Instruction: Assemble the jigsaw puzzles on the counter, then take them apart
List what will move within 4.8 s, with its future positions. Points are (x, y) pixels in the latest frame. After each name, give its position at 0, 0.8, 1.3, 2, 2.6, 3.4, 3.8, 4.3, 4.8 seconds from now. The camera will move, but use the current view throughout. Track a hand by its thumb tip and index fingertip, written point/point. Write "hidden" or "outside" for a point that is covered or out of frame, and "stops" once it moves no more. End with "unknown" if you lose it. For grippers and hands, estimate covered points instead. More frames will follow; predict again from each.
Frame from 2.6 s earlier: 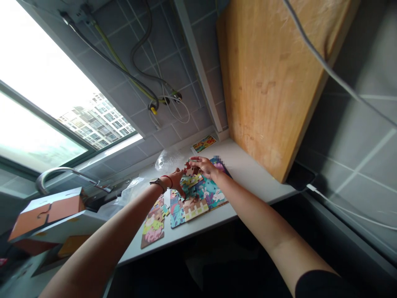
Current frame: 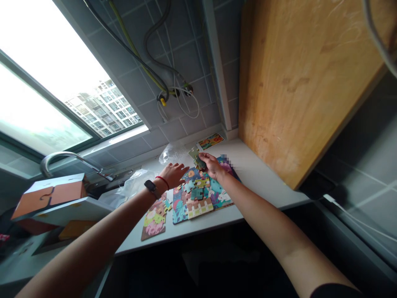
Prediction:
handful of teal puzzle pieces: (198, 159) (207, 159) (207, 162) (183, 174) (141, 193) stops
pink jigsaw puzzle section: (155, 218) (155, 218) (155, 218) (155, 218) (155, 218) (155, 218) (150, 215) (151, 215) (146, 219)
clear plastic zip bag: (136, 182) (136, 182) (136, 179) (152, 196) (131, 190) (140, 185) stops
left hand: (185, 184)/(189, 169) (133, 191)/(136, 182) (127, 185)/(130, 180) (135, 205)/(132, 192) (111, 188)/(110, 175) (158, 239)/(156, 220) (157, 233)/(156, 222) (157, 233)/(155, 224) (151, 242)/(151, 231)
right hand: (197, 154)/(199, 155) (196, 158)/(200, 157) (190, 162)/(194, 160) (142, 190)/(152, 184) unknown

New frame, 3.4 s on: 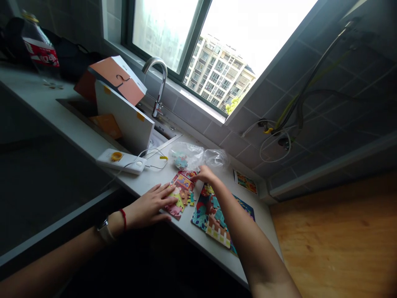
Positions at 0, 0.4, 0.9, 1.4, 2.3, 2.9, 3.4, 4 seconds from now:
pink jigsaw puzzle section: (181, 193) (181, 193) (181, 193) (179, 195) (177, 198) (177, 208) (184, 206) (182, 202)
left hand: (169, 217)/(178, 200) (171, 211)/(177, 201) (172, 211)/(175, 203) (164, 214)/(174, 207) (164, 214)/(170, 210) (162, 214)/(168, 215) (169, 200)/(176, 199) (163, 210)/(173, 200)
right hand: (190, 180)/(195, 174) (196, 176)/(202, 177) (187, 206)/(192, 193) (175, 218)/(180, 204) (177, 226)/(174, 213) (186, 233)/(176, 228) (189, 212)/(189, 211) (182, 208)/(182, 205)

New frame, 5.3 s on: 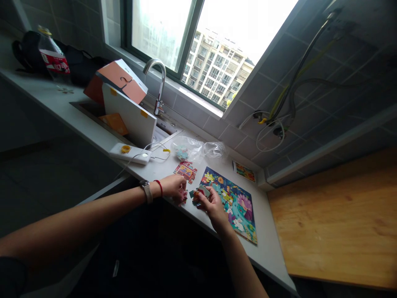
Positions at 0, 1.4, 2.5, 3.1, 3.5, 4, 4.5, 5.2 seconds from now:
pink jigsaw puzzle section: (193, 192) (189, 177) (185, 175) (185, 173) (194, 174) (212, 188) (258, 228) (270, 238)
left hand: (180, 199)/(182, 192) (183, 182)/(186, 175) (178, 186)/(187, 162) (182, 165)/(182, 165) (181, 167)/(180, 164) (176, 180)/(180, 168) unknown
right hand: (198, 192)/(201, 190) (187, 183)/(190, 173) (188, 184)/(189, 174) (188, 183)/(190, 176) (195, 179)/(194, 176) (210, 196)/(208, 186) (256, 229)/(259, 224) (267, 236)/(269, 232)

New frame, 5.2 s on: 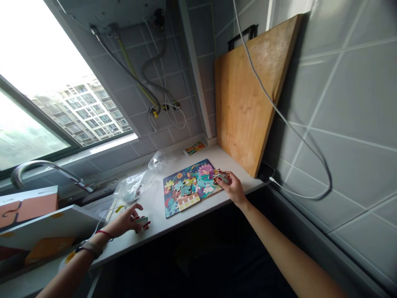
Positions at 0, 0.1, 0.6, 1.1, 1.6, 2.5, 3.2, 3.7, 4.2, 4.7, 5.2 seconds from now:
pink jigsaw puzzle section: (221, 177) (221, 177) (205, 192) (197, 201) (172, 211) (158, 204) (185, 211) (186, 213) (217, 177) stops
black phone with white cable: (265, 173) (265, 173) (265, 173) (265, 173) (266, 174) (275, 180) stops
left hand: (143, 226)/(142, 216) (144, 224)/(144, 217) (205, 203)/(202, 200) (203, 203)/(192, 193) (175, 210)/(167, 201) (161, 205)/(153, 196) (188, 216)/(181, 203) (176, 217)/(174, 201) (149, 177)/(141, 171) (149, 180)/(143, 174) (135, 179)/(137, 180)
right hand: (217, 180)/(221, 174) (218, 180)/(221, 172) (211, 188)/(209, 178) (211, 195)/(203, 186) (271, 182)/(271, 183) (276, 198)/(277, 200) (180, 201)/(178, 202) (179, 209)/(181, 206) (210, 175)/(212, 176) (212, 173)/(213, 173) (211, 175)/(213, 172)

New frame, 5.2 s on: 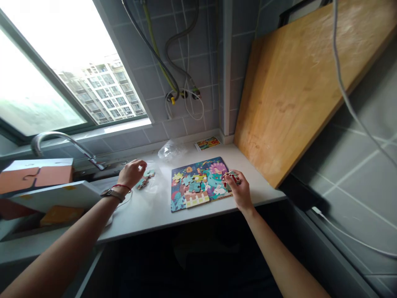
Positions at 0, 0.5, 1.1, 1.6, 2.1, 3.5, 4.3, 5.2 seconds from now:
handful of teal puzzle pieces: (145, 180) (156, 192) hidden hidden hidden hidden hidden hidden
pink jigsaw puzzle section: (230, 179) (205, 187) (169, 197) (156, 190) (155, 198) stops
clear plastic zip bag: (146, 178) (151, 187) (152, 190) (152, 193) (160, 200) stops
yellow and teal puzzle pieces with fence picture: (195, 190) (195, 190) (195, 190) (195, 190) (195, 190) (198, 192) (197, 191) (186, 195)
left hand: (145, 165)/(146, 167) (149, 170)/(150, 172) (152, 191)/(148, 201) (136, 184)/(130, 196) (163, 267)/(157, 278) (163, 291)/outside (183, 287)/(183, 288) (187, 188)/(187, 171)
right hand: (227, 176)/(229, 173) (204, 175)/(201, 176) (153, 184)/(158, 190) (153, 190)/(150, 187) (204, 191)/(201, 176) (204, 199)/(202, 186) (201, 199)/(206, 192) (188, 212)/(187, 196)

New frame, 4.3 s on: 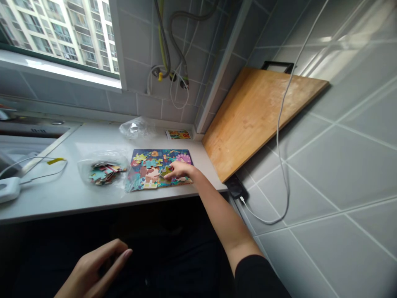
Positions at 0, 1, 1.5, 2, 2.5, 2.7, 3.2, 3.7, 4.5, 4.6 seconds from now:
yellow and teal puzzle pieces with fence picture: (161, 175) (149, 176) (148, 175) (156, 170) (157, 161) (157, 160) (160, 159) (163, 156) (176, 146) (175, 146)
left hand: (130, 257)/(127, 260) (150, 170)/(153, 154) (146, 172)/(155, 158) (145, 172)/(154, 156) (144, 171)/(152, 153) (142, 169)/(151, 151) (140, 168)/(150, 154) (136, 163)/(147, 155) (141, 161)/(151, 160) (140, 161)/(148, 160)
right hand: (162, 182)/(169, 176) (146, 193)/(147, 178) (145, 192)/(150, 173) (151, 182)/(154, 172) (159, 172)/(158, 162) (157, 171)/(158, 160) (158, 171)/(160, 160) (161, 167)/(164, 160) (174, 151)/(175, 152) (173, 151)/(174, 152)

